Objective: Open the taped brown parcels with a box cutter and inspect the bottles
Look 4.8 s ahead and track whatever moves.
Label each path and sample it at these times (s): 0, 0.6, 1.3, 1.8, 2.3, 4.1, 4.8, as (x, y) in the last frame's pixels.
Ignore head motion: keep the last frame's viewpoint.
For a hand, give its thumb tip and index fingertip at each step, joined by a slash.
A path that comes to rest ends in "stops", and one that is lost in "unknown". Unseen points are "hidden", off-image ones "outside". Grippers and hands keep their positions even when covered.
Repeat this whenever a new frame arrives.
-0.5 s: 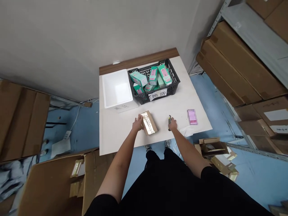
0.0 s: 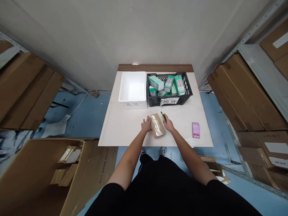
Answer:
taped brown cardboard parcel: (157, 125) (155, 125) (157, 125) (153, 125) (151, 126) (147, 123) (147, 122)
black and yellow box cutter: (164, 118) (153, 121) (165, 140) (165, 124) (167, 124) (159, 114) (162, 121)
left hand: (153, 131)/(152, 117) (154, 132)/(152, 117) (154, 131)/(152, 117) (152, 131)/(144, 122) (152, 131)/(155, 123) (143, 131)/(142, 125) (151, 127)/(150, 120)
right hand: (164, 121)/(164, 115) (153, 127)/(155, 117) (167, 145)/(165, 136) (161, 127)/(167, 121) (165, 126)/(167, 121) (151, 116)/(161, 112) (154, 124)/(163, 118)

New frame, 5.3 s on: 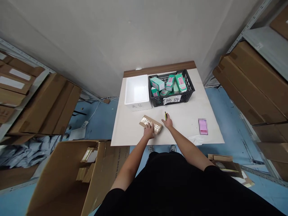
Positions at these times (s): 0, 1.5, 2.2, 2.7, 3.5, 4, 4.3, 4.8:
taped brown cardboard parcel: (151, 124) (158, 121) (155, 123) (143, 122) (140, 122) (144, 122) stops
black and yellow box cutter: (166, 117) hidden (163, 122) (151, 126) (145, 124) (143, 118) (143, 117) (144, 120)
left hand: (155, 136)/(153, 124) (155, 121)/(153, 116) (152, 126)/(149, 121) unknown

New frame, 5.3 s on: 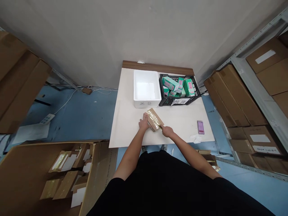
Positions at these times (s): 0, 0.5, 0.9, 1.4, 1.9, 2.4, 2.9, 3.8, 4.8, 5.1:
taped brown cardboard parcel: (154, 119) (158, 120) stops
black and yellow box cutter: (162, 128) (170, 122) (170, 115) (172, 123) (174, 130) (170, 119) (169, 118) (172, 125) (179, 127) (178, 125)
left hand: (153, 127)/(148, 114) (159, 126)/(151, 117) (162, 129)/(154, 123) (164, 128)/(161, 119) (163, 128)/(162, 119) (157, 120)/(153, 115) (158, 125)/(164, 119) (165, 126)/(159, 119) stops
right hand: (162, 131)/(159, 126) (168, 123)/(173, 119) (168, 118)/(172, 112) (174, 123)/(173, 119) (176, 128)/(173, 124) (165, 121)/(172, 117) (166, 120)/(171, 115) (174, 125)/(173, 121) (181, 126)/(180, 127) (180, 128)/(180, 125)

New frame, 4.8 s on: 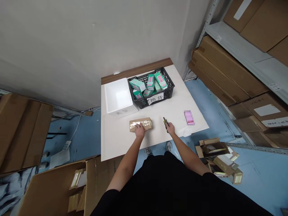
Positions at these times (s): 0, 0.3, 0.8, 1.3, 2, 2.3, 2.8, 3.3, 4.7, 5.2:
taped brown cardboard parcel: (141, 124) (141, 124) (141, 124) (134, 127) (134, 128) (132, 129) (131, 130) (132, 131) (128, 132) (127, 132)
left hand: (147, 128)/(140, 122) (148, 128)/(141, 123) (138, 126)/(135, 123) (135, 130)/(129, 129) unknown
right hand: (166, 123)/(166, 124) (166, 126)/(167, 122) (144, 123)/(150, 120) (137, 124)/(143, 118) (137, 128)/(140, 123) (133, 130)/(141, 122) (137, 129)/(138, 127) (141, 128)/(145, 124) (129, 127)/(130, 123) (126, 130)/(129, 125)

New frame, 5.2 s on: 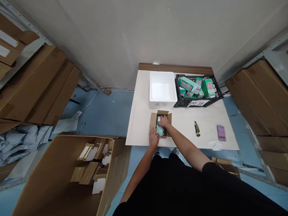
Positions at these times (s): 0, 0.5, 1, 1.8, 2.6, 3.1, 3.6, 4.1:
green and white bottle carton: (160, 126) (160, 126) (160, 121) hidden (184, 121) stops
pink bottle with silver cap: hidden hidden hidden hidden hidden hidden (180, 119) (188, 118)
left hand: (160, 136)/(159, 137) (160, 136)/(159, 136) (158, 135)/(157, 135) (153, 132)/(155, 127) (182, 115)/(180, 112) (181, 118)/(180, 116) (180, 124)/(180, 116) (181, 125)/(180, 116)
right hand: (158, 122)/(160, 118) (158, 123)/(160, 117) (160, 121)/(157, 112) unknown

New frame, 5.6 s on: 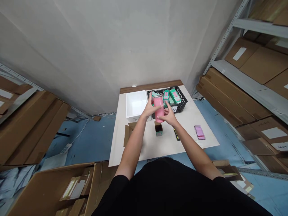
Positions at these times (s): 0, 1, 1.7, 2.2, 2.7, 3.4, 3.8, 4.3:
green and white bottle carton: (158, 129) (159, 131) (158, 130) (157, 129) (157, 130) (158, 127) (160, 115) (172, 92)
pink bottle with silver cap: (159, 109) (158, 120) (158, 128) hidden hidden hidden hidden hidden
left hand: (162, 105)/(151, 91) (158, 118)/(159, 110) (160, 128)/(156, 121) (157, 130)/(156, 124) (156, 131)/(157, 128) (158, 130)/(157, 124) (160, 116)/(157, 112) (167, 89)/(162, 82)
right hand: (157, 117)/(165, 101) (160, 127)/(162, 127) (162, 128)/(163, 130) (159, 131)/(160, 128) (161, 131)/(162, 128) (160, 131)/(161, 126) (162, 117)/(163, 114) (174, 88)/(175, 83)

